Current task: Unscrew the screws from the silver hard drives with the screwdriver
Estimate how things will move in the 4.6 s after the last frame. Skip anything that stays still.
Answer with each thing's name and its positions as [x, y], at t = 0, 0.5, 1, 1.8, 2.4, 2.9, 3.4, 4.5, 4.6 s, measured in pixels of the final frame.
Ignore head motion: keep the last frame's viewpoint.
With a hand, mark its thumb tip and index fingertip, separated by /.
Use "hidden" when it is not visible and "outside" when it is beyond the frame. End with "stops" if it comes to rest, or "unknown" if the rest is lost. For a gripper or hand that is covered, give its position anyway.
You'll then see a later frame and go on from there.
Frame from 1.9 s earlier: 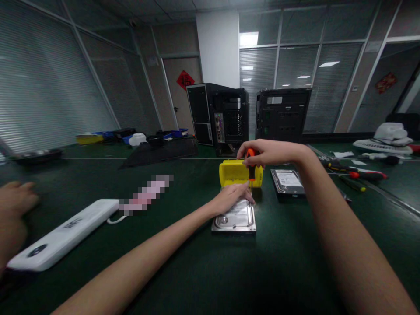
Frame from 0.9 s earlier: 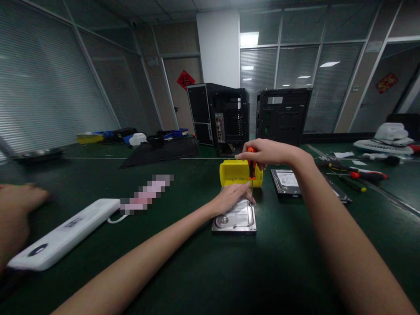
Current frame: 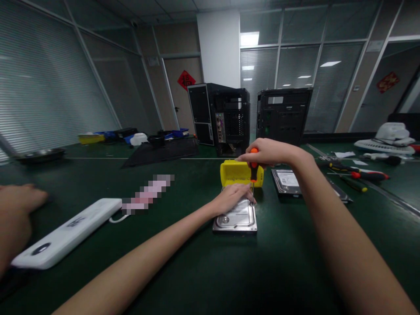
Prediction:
right hand: [238, 162]/[252, 168] [243, 155]/[252, 167] [241, 153]/[245, 163] [240, 158]/[242, 161] [248, 160]/[244, 160] [246, 157]/[251, 166] [241, 159]/[250, 162] stops

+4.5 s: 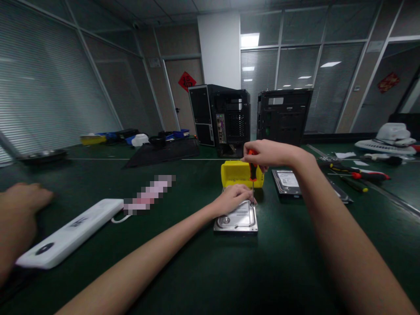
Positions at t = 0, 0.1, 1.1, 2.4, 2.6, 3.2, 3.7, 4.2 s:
right hand: [244, 162]/[248, 163] [243, 162]/[251, 165] [236, 161]/[241, 166] [247, 156]/[244, 160] [245, 157]/[242, 158] [241, 157]/[242, 162] [234, 163]/[235, 164] [241, 156]/[242, 164]

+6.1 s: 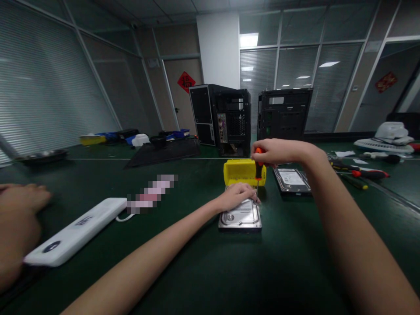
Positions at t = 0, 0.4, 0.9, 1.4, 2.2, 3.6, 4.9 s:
right hand: [253, 160]/[254, 162] [246, 163]/[253, 164] [248, 161]/[253, 162] [253, 168]/[241, 162] [254, 165]/[246, 157] [245, 156]/[247, 165] [239, 158]/[246, 168]

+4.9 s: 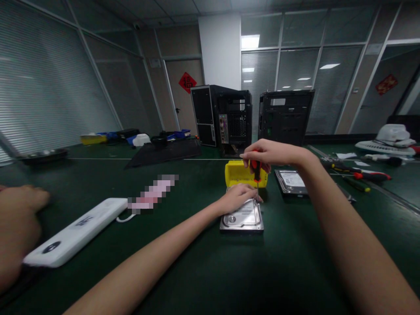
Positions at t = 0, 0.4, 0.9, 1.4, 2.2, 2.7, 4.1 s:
red and black screwdriver: [257, 172] [260, 175] [256, 172] [257, 172] [259, 173] [270, 158] [262, 169]
left hand: [257, 190]/[261, 202] [256, 191]/[262, 202] [256, 191]/[262, 202] [257, 191]/[261, 203] [257, 191]/[261, 203] [255, 193]/[261, 196] [230, 176]/[236, 175]
right hand: [242, 159]/[248, 170] [246, 151]/[253, 171] [244, 160]/[250, 166] [238, 162]/[248, 165] [248, 168]/[253, 167] [275, 162]/[265, 160] [268, 170]/[256, 171]

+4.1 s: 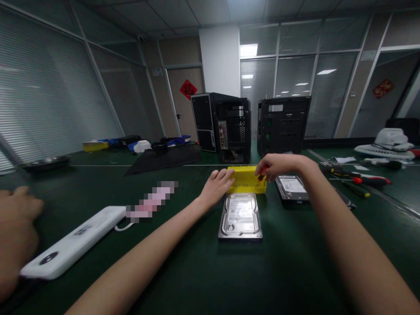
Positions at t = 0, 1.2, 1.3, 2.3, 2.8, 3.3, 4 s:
red and black screwdriver: [262, 175] [268, 174] [268, 173] [268, 174] [266, 175] [260, 160] [272, 175]
left hand: [229, 183]/[236, 181] [233, 195]/[239, 186] [232, 196]/[239, 187] [231, 192]/[238, 180] [232, 190]/[236, 183] [231, 190]/[235, 182] [260, 226]/[261, 219]
right hand: [267, 177]/[256, 177] [274, 180]/[260, 178] [274, 179]/[260, 177] [272, 180]/[260, 178] [273, 181]/[259, 179] [259, 156]/[253, 150] [266, 163]/[260, 163]

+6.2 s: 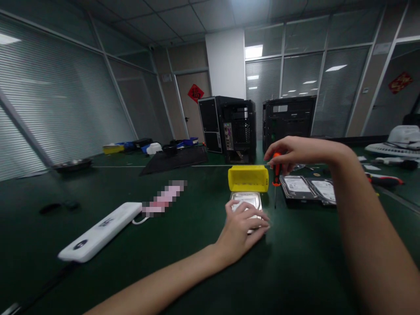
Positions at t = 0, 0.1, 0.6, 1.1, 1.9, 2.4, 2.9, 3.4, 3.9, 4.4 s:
red and black screwdriver: [276, 177] [280, 183] [279, 189] [275, 196] [275, 195] [273, 196] [267, 174] stops
left hand: [270, 229]/[273, 229] [266, 230]/[270, 230] [265, 233]/[270, 230] [264, 232]/[272, 228] [263, 236]/[265, 230] [264, 236]/[268, 231] [263, 236]/[262, 227] [263, 237]/[258, 227] [264, 237]/[259, 229] [264, 236]/[263, 228]
right hand: [271, 165]/[267, 166] [270, 168]/[268, 169] [268, 174]/[268, 175] [263, 179]/[266, 182] [264, 179]/[266, 183] [262, 182]/[264, 184] [270, 171]/[264, 170] stops

